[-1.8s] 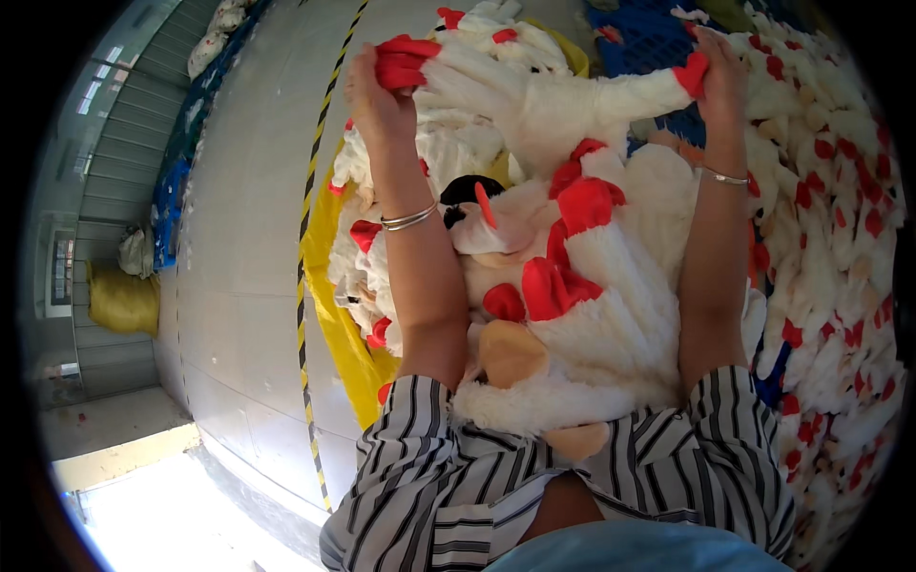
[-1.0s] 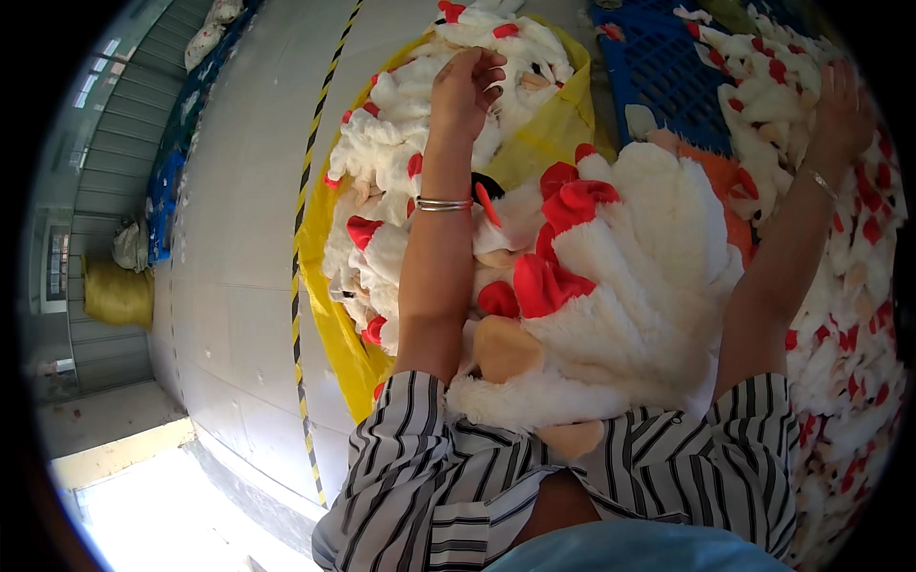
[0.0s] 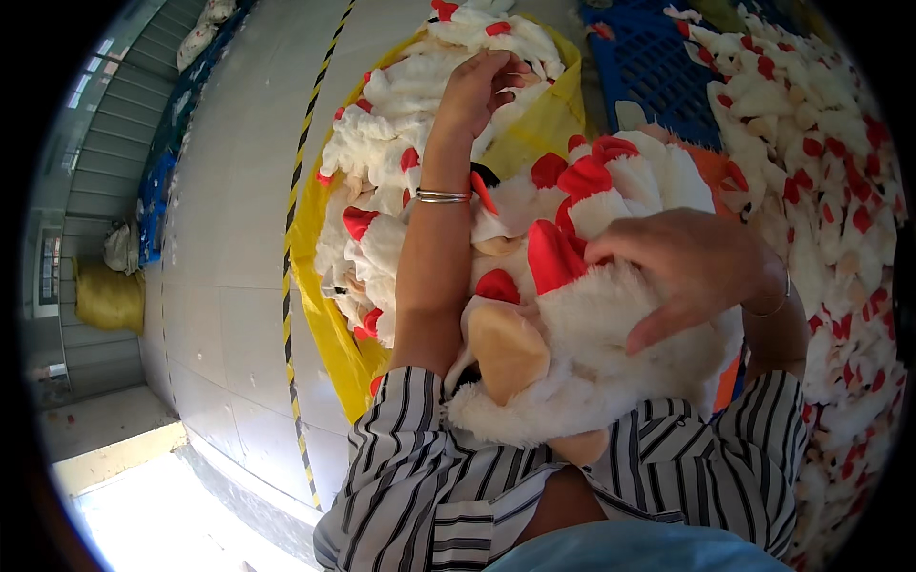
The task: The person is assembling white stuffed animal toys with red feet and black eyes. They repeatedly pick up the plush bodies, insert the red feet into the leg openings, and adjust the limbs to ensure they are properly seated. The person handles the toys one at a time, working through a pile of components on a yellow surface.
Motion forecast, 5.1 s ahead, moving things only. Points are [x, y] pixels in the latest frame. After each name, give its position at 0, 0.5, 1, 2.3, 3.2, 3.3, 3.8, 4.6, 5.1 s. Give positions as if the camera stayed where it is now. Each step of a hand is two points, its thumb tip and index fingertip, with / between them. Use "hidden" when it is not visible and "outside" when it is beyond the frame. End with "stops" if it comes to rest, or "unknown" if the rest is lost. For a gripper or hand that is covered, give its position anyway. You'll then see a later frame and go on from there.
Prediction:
white plush lamb skin with red feet: [608, 329] [635, 266] [621, 63] [555, 91] [530, 109] [536, 121] [512, 105] [528, 114] [533, 104]
left hand: [501, 56]/[514, 61] [544, 61]/[564, 70] [539, 63]/[556, 69] [453, 77]/[477, 72] [390, 62]/[399, 72] [435, 50]/[427, 51] [493, 63]/[491, 73] [518, 84]/[501, 94] [514, 94]/[518, 95]
right hand: [626, 314]/[615, 247] [684, 84]/[670, 79] unknown

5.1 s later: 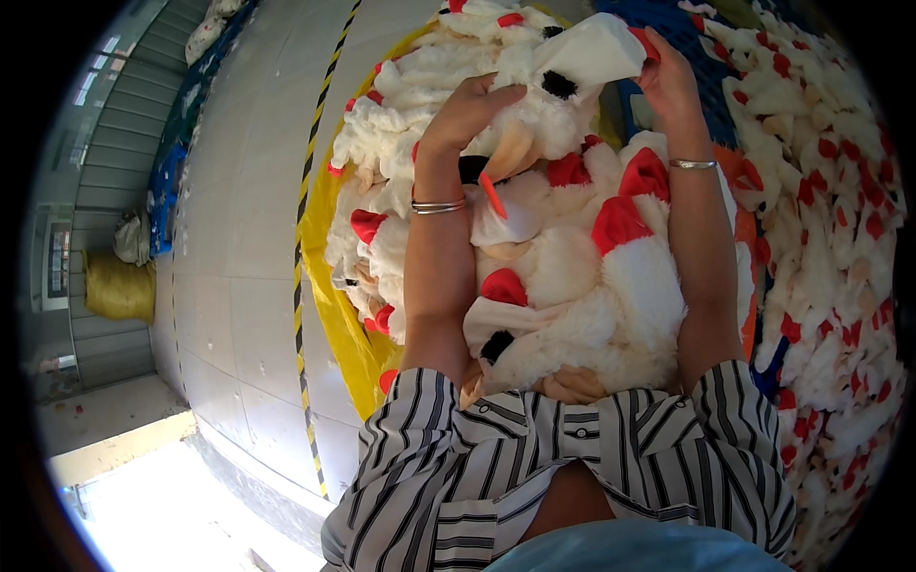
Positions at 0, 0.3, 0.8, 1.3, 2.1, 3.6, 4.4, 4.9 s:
white plush lamb skin with red feet: [541, 100] [550, 102] [524, 73] [566, 78] [552, 90] [560, 117] [698, 24] hidden
left hand: [521, 91]/[525, 91] [521, 80]/[531, 77] [443, 16]/[475, 4] [543, 92]/[543, 103] [428, 56]/[436, 49] [452, 69]/[445, 55] [486, 58]/[495, 60] [519, 69]/[529, 73]
right hand: [651, 33]/[631, 30] [645, 32]/[622, 25] [575, 71]/[567, 60] [614, 40]/[595, 29] [654, 72]/[644, 50] [673, 58]/[666, 59] [788, 39]/[769, 20] [576, 188]/[574, 175]

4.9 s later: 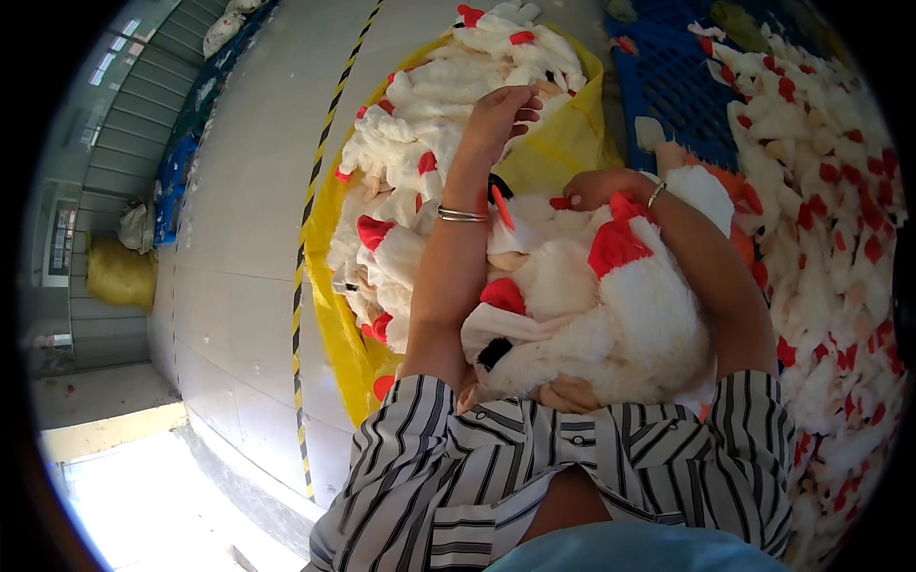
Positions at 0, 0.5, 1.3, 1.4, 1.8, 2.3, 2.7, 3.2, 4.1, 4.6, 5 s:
white plush lamb skin with red feet: [623, 326] [623, 326] [701, 130] [707, 100] [523, 117] [540, 133] [550, 151] [559, 144] [553, 143] [524, 130] [545, 127]
left hand: [524, 90]/[534, 93] [527, 101]/[536, 106] [538, 86]/[585, 102] [530, 80]/[584, 94] [493, 79]/[524, 77] [537, 109]/[534, 84] [521, 98]/[517, 68] [462, 66]/[462, 76] [480, 76]/[454, 77] [492, 82]/[495, 86] [515, 80]/[519, 86]
right hand: [576, 207]/[574, 194] [636, 131]/[634, 122] unknown

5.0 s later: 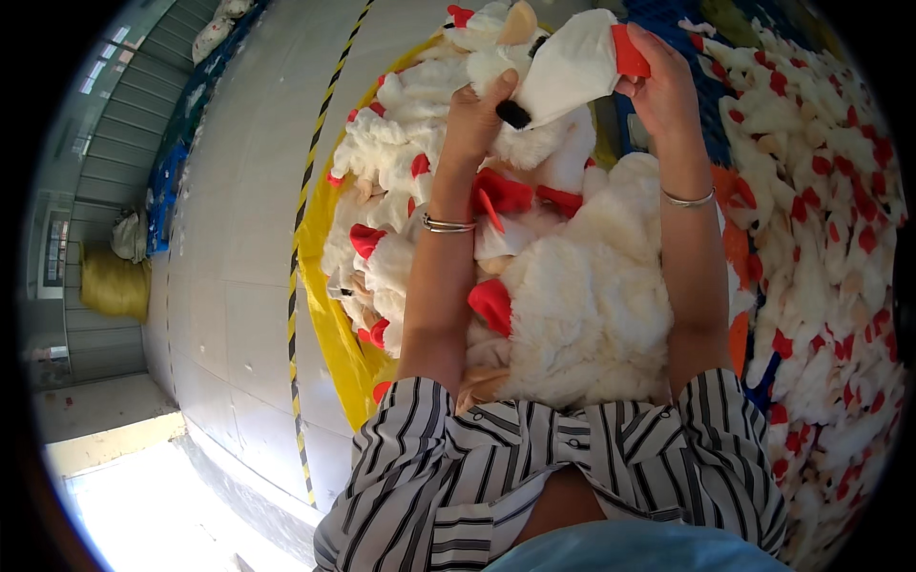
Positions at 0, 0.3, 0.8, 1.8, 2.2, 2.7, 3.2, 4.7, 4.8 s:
white plush lamb skin with red feet: [541, 126] [542, 125] [584, 96] [516, 128] [519, 125] [546, 135] [549, 145] [546, 157] [547, 156]
left hand: [510, 80]/[514, 86] [525, 93]/[526, 83] [557, 132]/[551, 126] [373, 96]/[375, 77] [410, 94]/[411, 81] [489, 98]/[503, 92] [551, 109]/[543, 103] [544, 105]/[550, 105] [545, 103]/[552, 106]
right hand: [642, 33]/[617, 35] [589, 81]/[574, 68] [626, 62]/[609, 56] [648, 78]/[634, 67] [655, 75]/[646, 70] [622, 79]/[611, 73] [609, 80]/[602, 75] [575, 88]/[562, 98] [580, 76]/[563, 74]

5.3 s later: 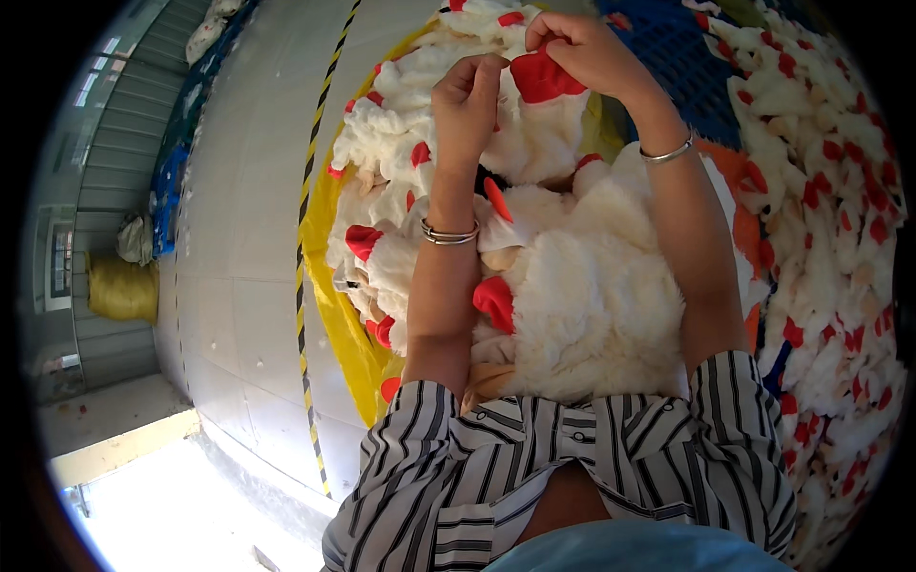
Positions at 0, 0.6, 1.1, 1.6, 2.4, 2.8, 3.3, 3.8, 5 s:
white plush lamb skin with red feet: [541, 136] [530, 146] [540, 142] [511, 109] hidden hidden hidden hidden hidden
white plush lamb skin with red feet: [593, 295] [593, 295] [593, 295] [593, 295] [593, 295] [593, 295] [593, 295] [603, 301] [515, 98]
white plush lamb skin with red feet: [512, 219] [512, 219] [512, 219] [512, 219] [512, 219] [512, 219] [519, 276] [528, 229] [528, 229]
left hand: [487, 63]/[503, 68] [417, 58]/[438, 59] [505, 82]/[511, 79] [350, 86]/[376, 72] [447, 56]/[482, 42] [442, 74]/[464, 65] [426, 73]/[449, 64] [491, 83]/[512, 82] [508, 64]/[499, 45]
right hand: [554, 50]/[538, 47] [510, 91]/[514, 85] [536, 75]/[552, 84] [637, 50]/[645, 70] [710, 19]/[676, 5] [511, 208]/[515, 214] [570, 279]/[555, 243] [640, 234]/[644, 222] [505, 96]/[503, 95]

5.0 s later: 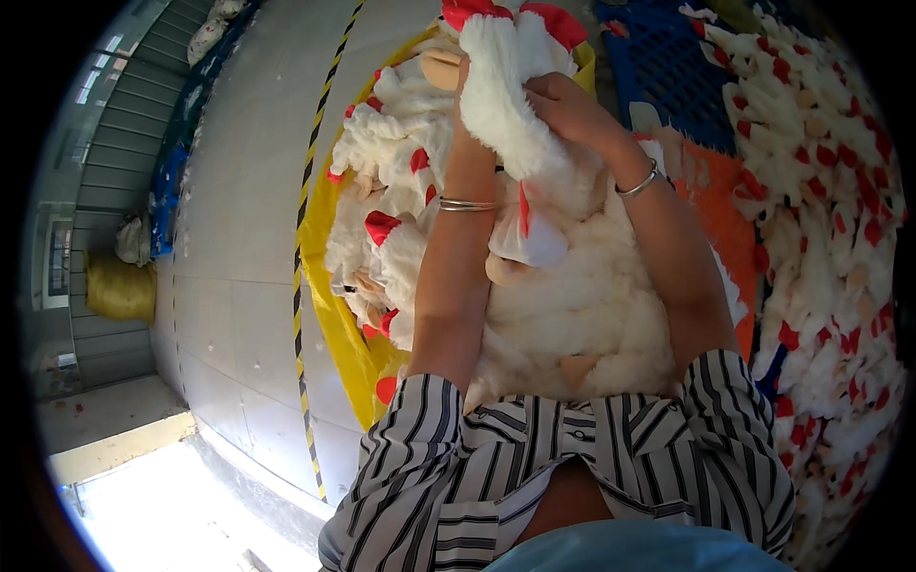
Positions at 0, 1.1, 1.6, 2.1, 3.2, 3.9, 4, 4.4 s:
white plush lamb skin with red feet: [522, 100] [583, 125] [581, 131] [549, 125] [548, 90] [577, 70] [568, 87] [567, 73]
left hand: [517, 68]/[508, 49] [417, 50]/[434, 37] [471, 55]/[457, 46] [500, 55]/[510, 69] [495, 41]/[508, 38] [558, 81]/[569, 75] [518, 77]/[524, 68] [389, 68]/[392, 50]
right hand: [514, 98]/[511, 98] [682, 25]/[674, 34] [644, 20]/[644, 31] [581, 68]/[590, 80] [580, 81]/[571, 83] [589, 101]/[592, 87] [593, 111]/[588, 93] [714, 71]/[706, 57]

